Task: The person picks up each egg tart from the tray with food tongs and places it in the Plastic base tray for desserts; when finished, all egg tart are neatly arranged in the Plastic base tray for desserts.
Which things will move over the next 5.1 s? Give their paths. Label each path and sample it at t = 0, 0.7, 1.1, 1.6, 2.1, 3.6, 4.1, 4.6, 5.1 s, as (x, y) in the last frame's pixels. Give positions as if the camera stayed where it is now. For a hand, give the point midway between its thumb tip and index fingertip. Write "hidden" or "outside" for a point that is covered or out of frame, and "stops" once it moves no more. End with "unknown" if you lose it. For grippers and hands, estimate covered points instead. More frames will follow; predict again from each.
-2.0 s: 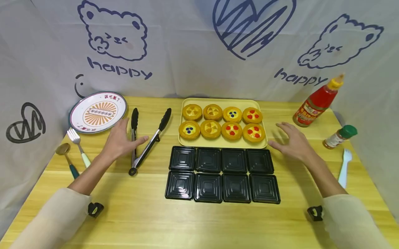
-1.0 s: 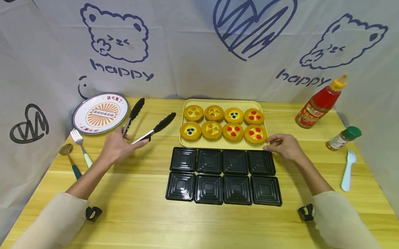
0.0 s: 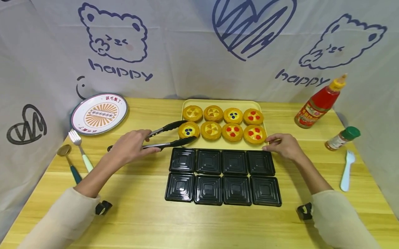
black-tipped metal food tongs: (160, 145) (153, 171) (153, 166) (185, 140) (184, 140) (205, 139) (205, 138) (205, 162) (201, 163)
blueberry egg tart: (189, 131) (182, 158) (189, 157) stops
yellow fruit egg tart: (211, 130) (211, 130) (211, 130) (211, 130) (210, 130) (212, 159) stops
strawberry egg tart: (233, 131) (233, 131) (233, 131) (233, 131) (233, 131) (233, 131) (233, 132) (240, 157) (237, 159)
left hand: (156, 143) (144, 163) (148, 156) (178, 139) (177, 139) (199, 135) (199, 136) (198, 156) (197, 157)

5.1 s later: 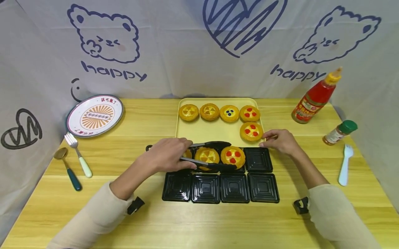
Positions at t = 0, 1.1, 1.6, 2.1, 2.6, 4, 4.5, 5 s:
black-tipped metal food tongs: (197, 162) (222, 142) (230, 161) (217, 160) (164, 127) (130, 193) (131, 200) (156, 145)
strawberry egg tart: (251, 131) (252, 134) (262, 158) stops
yellow fruit egg tart: (189, 112) (189, 112) (189, 112) (189, 112) (189, 112) (173, 178) (174, 185) (174, 185)
left hand: (192, 156) (214, 140) (222, 156) (210, 151) (162, 125) (127, 184) (129, 187) (153, 141)
right hand: (257, 140) (259, 135) (257, 132) stops

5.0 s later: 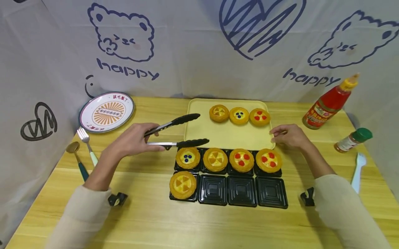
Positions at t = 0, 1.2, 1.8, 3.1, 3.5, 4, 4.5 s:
black-tipped metal food tongs: (166, 144) (175, 147) (172, 190) (211, 124) (213, 125) (207, 147) (206, 186)
yellow fruit egg tart: (219, 113) (215, 136) (215, 188) stops
blueberry egg tart: (239, 116) (239, 116) (239, 116) (239, 116) (239, 117) (243, 140) (247, 188)
left hand: (163, 140) (174, 142) (171, 178) (205, 121) (208, 123) (201, 140) (202, 172)

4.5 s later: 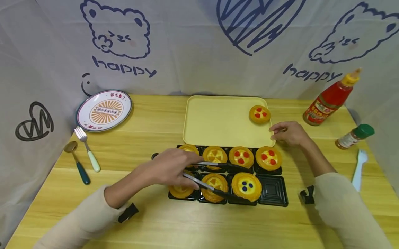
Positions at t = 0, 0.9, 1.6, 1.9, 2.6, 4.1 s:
black-tipped metal food tongs: (204, 185) (207, 166) (236, 123) (235, 121) (226, 160) (192, 160)
strawberry egg tart: (259, 115) (259, 115) (259, 115) (258, 115) (266, 158) (274, 190)
left hand: (200, 171) (202, 154) (227, 119) (226, 120) (219, 150) (184, 152)

